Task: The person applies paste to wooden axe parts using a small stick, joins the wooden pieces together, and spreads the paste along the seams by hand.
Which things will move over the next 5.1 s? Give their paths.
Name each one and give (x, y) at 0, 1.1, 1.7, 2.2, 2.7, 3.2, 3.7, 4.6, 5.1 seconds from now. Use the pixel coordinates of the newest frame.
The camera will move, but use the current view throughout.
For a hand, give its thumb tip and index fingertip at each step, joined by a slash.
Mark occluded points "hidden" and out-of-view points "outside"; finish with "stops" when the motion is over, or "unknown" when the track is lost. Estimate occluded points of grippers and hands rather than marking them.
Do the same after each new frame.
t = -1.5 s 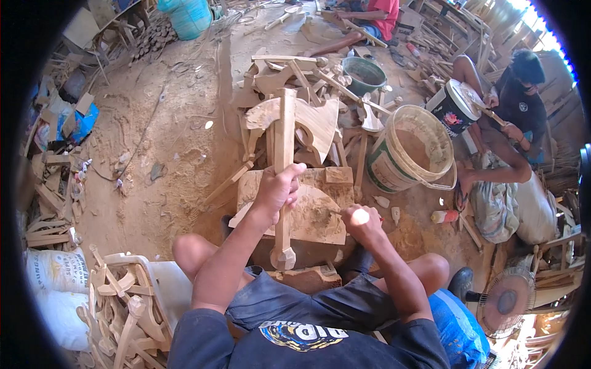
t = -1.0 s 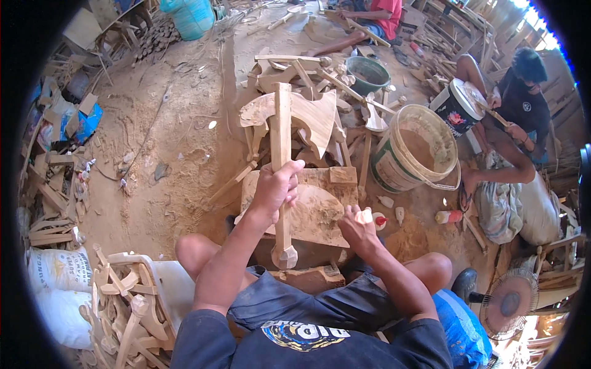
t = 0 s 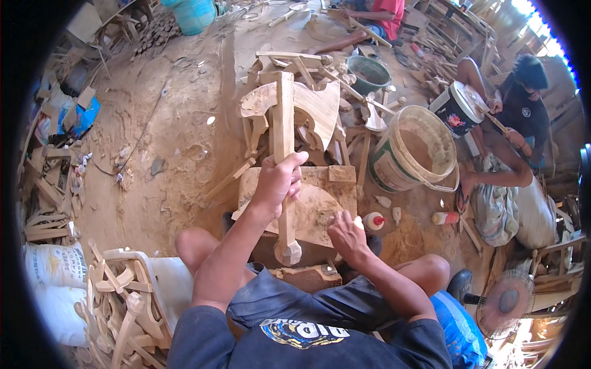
carved wooden axe: (285, 116) (288, 111) (305, 123) (290, 119) (288, 126) (276, 125) (278, 131) (270, 134) (274, 133)
flat wooden paste stick: (332, 221) (413, 160) (408, 170) (404, 166) (395, 154) (414, 163) (424, 179) (399, 176) (406, 177)
left hand: (305, 152)/(292, 167) (298, 162)/(300, 161) (320, 164)/(312, 177) (311, 161)/(302, 173) (309, 172)/(299, 182) (294, 173)/(286, 179) (291, 175)/(285, 190) (296, 181)/(289, 186) (298, 183)/(289, 189)
right hand: (336, 230)/(338, 228) (407, 186)/(407, 153) (405, 187)/(417, 166) (404, 185)/(416, 166) (392, 176)/(405, 157) (409, 186)/(428, 166) (417, 196)/(437, 178) (402, 194)/(414, 178) (418, 182)/(404, 201)

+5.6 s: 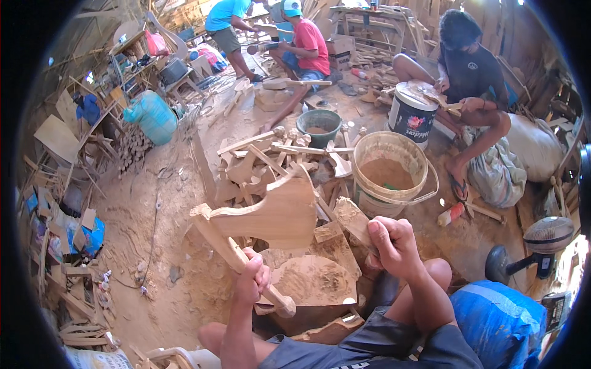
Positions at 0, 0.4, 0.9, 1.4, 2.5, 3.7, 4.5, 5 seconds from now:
carved wooden axe: (223, 233) (238, 234) (247, 239) (258, 264) (271, 273) stops
flat wooden paste stick: (356, 222) (346, 224) (340, 215) (320, 278) (314, 295) (313, 301) stops
left hand: (258, 258)/(255, 264) (268, 265)/(263, 270) (254, 265)/(253, 272) (260, 278)/(252, 278) (272, 281)/(262, 269) (269, 278)/(261, 277) stops
right hand: (367, 224)/(369, 247) (359, 226)/(363, 238) (359, 228)/(355, 217) (331, 288)/(323, 277) (323, 310)/(319, 295) (323, 315)/(319, 300) (322, 316)/(317, 300) (327, 318)/(320, 304)

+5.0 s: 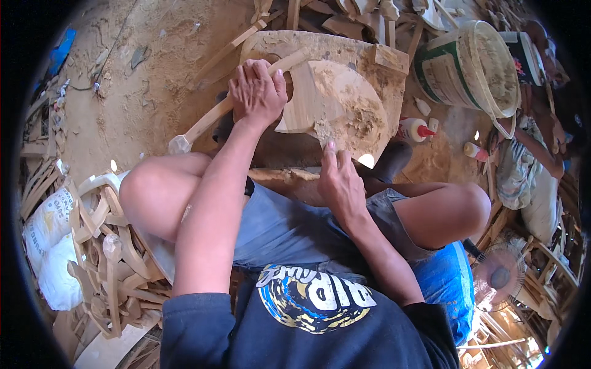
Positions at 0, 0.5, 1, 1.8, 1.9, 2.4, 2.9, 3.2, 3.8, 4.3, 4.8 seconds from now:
carved wooden axe: (282, 66) (283, 66) (288, 63) (286, 65) (281, 65) (283, 64) (288, 63) (284, 64) (261, 65) outside (324, 37)
flat wooden paste stick: (326, 136) (329, 141) (363, 145) (330, 143) (325, 144) (329, 144) (336, 142) (336, 141) (455, 126) (503, 141) (495, 135)
left hand: (279, 72)/(266, 67) (279, 72)/(266, 66) (280, 71)/(267, 67) (280, 72)/(266, 67) (279, 72)/(265, 67) (279, 72)/(265, 68) (279, 71)/(265, 67) (278, 71)/(265, 67) (243, 93)/(232, 80) (229, 45)/(265, 58) (279, 63)/(282, 85)
right hand: (331, 166)/(333, 143) (336, 172)/(335, 149) (364, 167)/(371, 146) (330, 169)/(334, 147) (328, 171)/(333, 150) (332, 171)/(336, 150) (337, 167)/(340, 147) (339, 168)/(342, 146) (445, 155)/(461, 139) (491, 155)/(497, 144) (485, 152)/(489, 140)

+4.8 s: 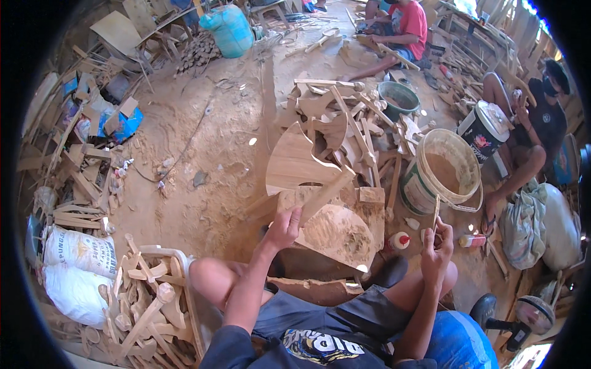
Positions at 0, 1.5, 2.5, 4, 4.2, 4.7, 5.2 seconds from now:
carved wooden axe: (320, 192) (304, 241) (299, 246) (290, 254) stops
flat wooden paste stick: (436, 215) (360, 247) (355, 246) (345, 249) (342, 248) (341, 253) (344, 254)
left hand: (299, 208)/(301, 220) (285, 234)/(293, 226) (288, 220)/(281, 206) (286, 216)/(284, 201) stops
right hand: (431, 230)/(434, 221) (365, 260)/(366, 250) (360, 259)/(358, 248) (348, 258)/(348, 254) (344, 262)/(344, 254) (345, 273)/(345, 257) (348, 276)/(347, 257)

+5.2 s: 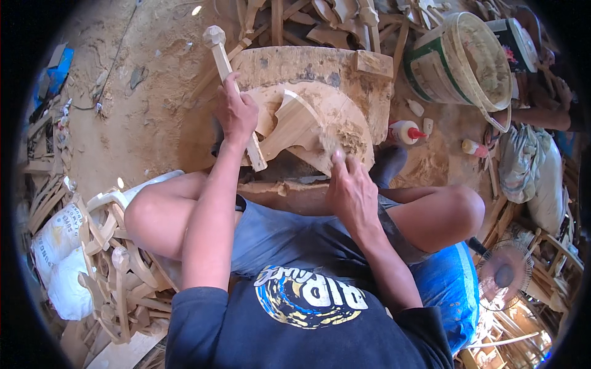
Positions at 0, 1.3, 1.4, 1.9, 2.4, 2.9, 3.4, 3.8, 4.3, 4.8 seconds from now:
carved wooden axe: (253, 148) (244, 141) (243, 128) (215, 106) (222, 164) (234, 147) (262, 97) (261, 144) (260, 154) (254, 154)
flat wooden paste stick: (332, 148) (441, 117) (497, 130) (482, 137) (477, 133) (477, 130) (471, 135) (330, 180) (328, 194) (321, 189)
left hand: (242, 94)/(237, 74) (231, 90)/(225, 71) (225, 76)/(216, 53) (189, 37)/(186, 10) (217, 27)/outside (222, 19)/outside (174, 53)/(126, 64) (177, 67)/(117, 62) (191, 67)/(133, 56) (189, 64)/(131, 55)
right hand: (340, 181)/(338, 152) (432, 145)/(435, 134) (490, 147)/(494, 136) (484, 161)/(486, 145) (480, 155)/(480, 139) (480, 153)/(481, 134) (466, 177)/(476, 149) (354, 212)/(344, 192) (355, 234)/(347, 213) (339, 229)/(331, 210)

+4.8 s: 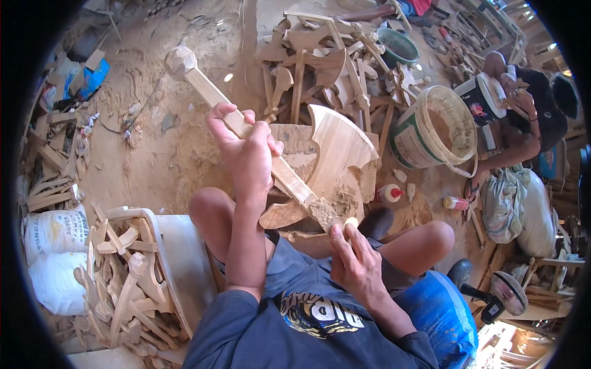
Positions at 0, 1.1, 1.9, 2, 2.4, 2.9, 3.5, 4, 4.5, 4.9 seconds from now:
carved wooden axe: (294, 184) (296, 184) (293, 191) (292, 189) (293, 192) (292, 188) (295, 191) (299, 184) (310, 204) (304, 204)
flat wooden paste stick: (328, 217) (326, 219) (335, 232) (333, 228) (333, 236) (325, 224) (335, 228) (451, 254) (360, 239) (332, 235)
left hand: (264, 126)/(231, 106) (259, 128)/(226, 106) (256, 131)/(223, 110) (256, 130)/(223, 110) (259, 131)/(226, 110) (267, 132)/(236, 113) (264, 131)/(233, 110) (270, 121)/(234, 102) (288, 108)/(290, 120) (270, 112)/(271, 118)
right hand: (339, 249)/(335, 226) (336, 249)/(335, 230) (350, 244)/(342, 247) (348, 238)/(340, 243) (350, 244)/(342, 250) (344, 232)/(342, 249) (353, 235)/(344, 245) (449, 265)/(437, 247) (372, 262)/(373, 243) (339, 260)/(342, 241)

